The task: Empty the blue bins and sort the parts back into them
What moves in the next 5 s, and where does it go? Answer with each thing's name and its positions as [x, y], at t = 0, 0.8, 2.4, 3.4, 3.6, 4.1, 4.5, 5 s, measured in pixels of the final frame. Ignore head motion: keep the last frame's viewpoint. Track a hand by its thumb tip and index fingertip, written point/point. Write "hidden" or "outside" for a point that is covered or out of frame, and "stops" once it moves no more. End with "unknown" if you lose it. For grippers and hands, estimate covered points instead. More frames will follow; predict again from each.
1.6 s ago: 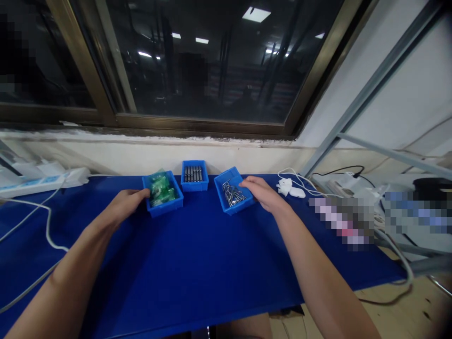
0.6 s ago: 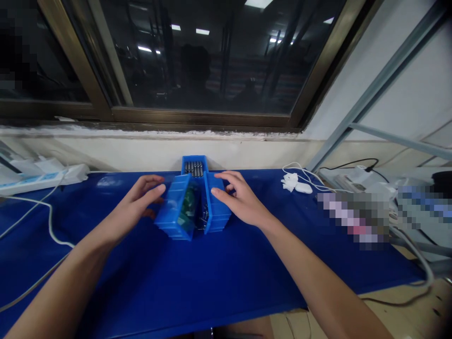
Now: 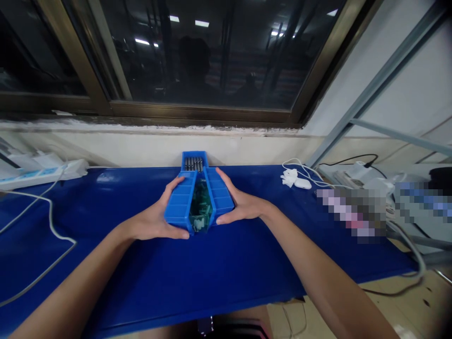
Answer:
blue plastic bin: [182, 202] [186, 202] [183, 200] [161, 196] [161, 197] [156, 189] [161, 176] [165, 168]
blue plastic bin: [219, 197] [211, 199] [212, 198] [230, 187] [235, 184] [244, 177] [242, 163] [229, 166]
left hand: [185, 235]/[182, 175] [193, 235]/[188, 180] [190, 226]/[186, 180] [161, 202]/[163, 169] [156, 198]/[160, 173] [152, 205]/[152, 168] unknown
right hand: [220, 230]/[216, 167] [208, 236]/[209, 172] [212, 233]/[207, 178] unknown

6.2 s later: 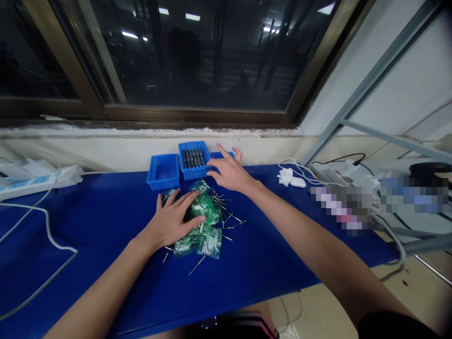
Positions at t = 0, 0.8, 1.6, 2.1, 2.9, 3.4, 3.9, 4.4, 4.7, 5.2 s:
blue plastic bin: [195, 160] [266, 201] [272, 203] [266, 201] [256, 198] [256, 200] [258, 200] [260, 198] [265, 196] [242, 180]
left hand: [204, 217]/[200, 191] [186, 202]/[183, 188] [192, 273]/[196, 224] [219, 211]/[207, 186] [219, 202]/[210, 191] [218, 201]/[210, 189] [255, 270]/[245, 231] [251, 257]/[242, 228] [250, 257]/[242, 228] [247, 220]/[235, 197]
right hand: [211, 172]/[206, 171] [295, 215]/[286, 213] [284, 205]/[290, 208] unknown

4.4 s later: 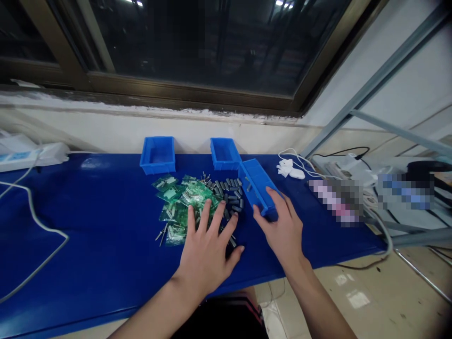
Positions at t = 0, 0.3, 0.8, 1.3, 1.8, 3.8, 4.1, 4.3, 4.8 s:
blue plastic bin: [258, 186] [263, 184] [241, 166] [196, 150] [196, 155] stops
left hand: [244, 244]/[238, 215] [243, 243]/[237, 215] [243, 207]/[232, 183] [192, 163]/[187, 156] [191, 169]/[181, 155] [164, 319]/[171, 313] [151, 325]/[157, 326] [161, 240]/[161, 229] [149, 231]/[154, 218]
right hand: [259, 204]/[265, 188] [263, 202]/[272, 188] [249, 184]/[263, 166] [226, 165]/[226, 158] [216, 168]/[214, 162] [213, 294]/[205, 297] outside [243, 227]/[227, 220] [214, 163]/[211, 162]

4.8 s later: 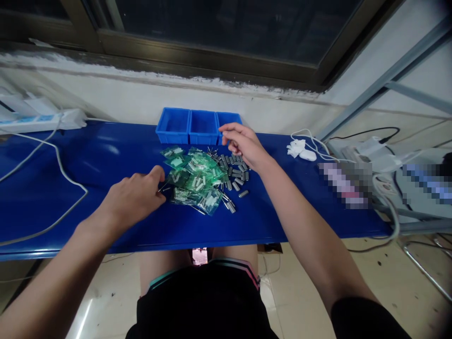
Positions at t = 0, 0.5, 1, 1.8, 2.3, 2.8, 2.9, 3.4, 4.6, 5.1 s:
silver rivet pin: hidden hidden [203, 143] [220, 128] [240, 118] [234, 117] [234, 119] [233, 120] [228, 123] [234, 133]
left hand: [157, 192]/[162, 183] [163, 178]/[160, 169] [203, 134]/[194, 132] [189, 134]/[187, 136] [185, 142]/[185, 140] [187, 147]/[187, 144] [187, 147]/[187, 144] [188, 149]/[188, 145] stops
right hand: [220, 133]/[218, 133] [203, 157]/[199, 152] [207, 145]/[206, 147] [226, 128]/[225, 127] [246, 110]/[236, 123] [235, 120]/[236, 123] [235, 121]/[237, 122] [236, 122]/[236, 122] [231, 123]/[233, 124] [241, 127]/[242, 136]

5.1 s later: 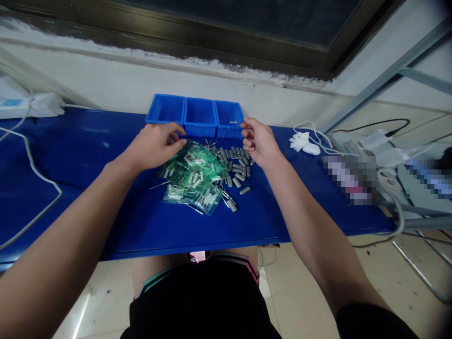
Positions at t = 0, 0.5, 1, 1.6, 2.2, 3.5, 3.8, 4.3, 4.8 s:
small green bag of parts: hidden hidden hidden hidden [198, 154] [198, 151] [198, 145] [200, 137] [201, 134]
left hand: [185, 143]/[185, 137] [186, 143]/[185, 138] [185, 142]/[185, 137] [184, 141]/[183, 136] [193, 156]/[186, 142] [195, 147]/[189, 146] [197, 139]/[191, 135] [202, 142]/[198, 141] [203, 142]/[197, 144]
right hand: [243, 117]/[244, 126] [244, 120]/[242, 128] [240, 122]/[239, 130] [240, 121]/[239, 129] [238, 121]/[236, 126] [229, 123]/[227, 128] [200, 153]/[205, 152] [204, 143]/[211, 152] [201, 147]/[213, 154]

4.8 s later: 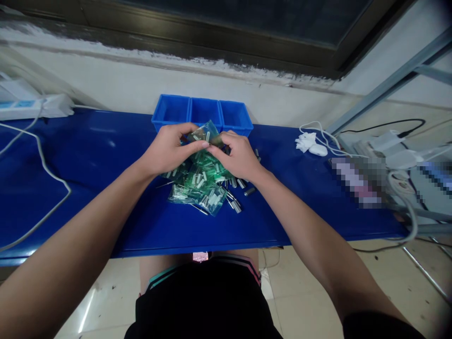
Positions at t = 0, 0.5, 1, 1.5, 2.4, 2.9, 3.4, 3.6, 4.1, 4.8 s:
small green bag of parts: [206, 135] [205, 137] [205, 139] [206, 141] [207, 138] [183, 111] [171, 99] [180, 114] stops
left hand: [208, 143]/[202, 144] [208, 145]/[197, 150] [207, 146]/[196, 151] [205, 147]/[190, 151] [204, 143]/[203, 138] [179, 116]/[174, 118] [170, 114]/[163, 92] [179, 123]/[168, 105] [183, 126]/[179, 116] [192, 128]/[189, 121]
right hand: [206, 147]/[218, 155] [207, 149]/[221, 155] [208, 150]/[221, 156] [208, 151]/[221, 156] [209, 148]/[222, 155] [217, 138]/[218, 136] [217, 138]/[218, 143] [205, 157]/[205, 147] [204, 162]/[199, 158] [205, 156]/[204, 153]

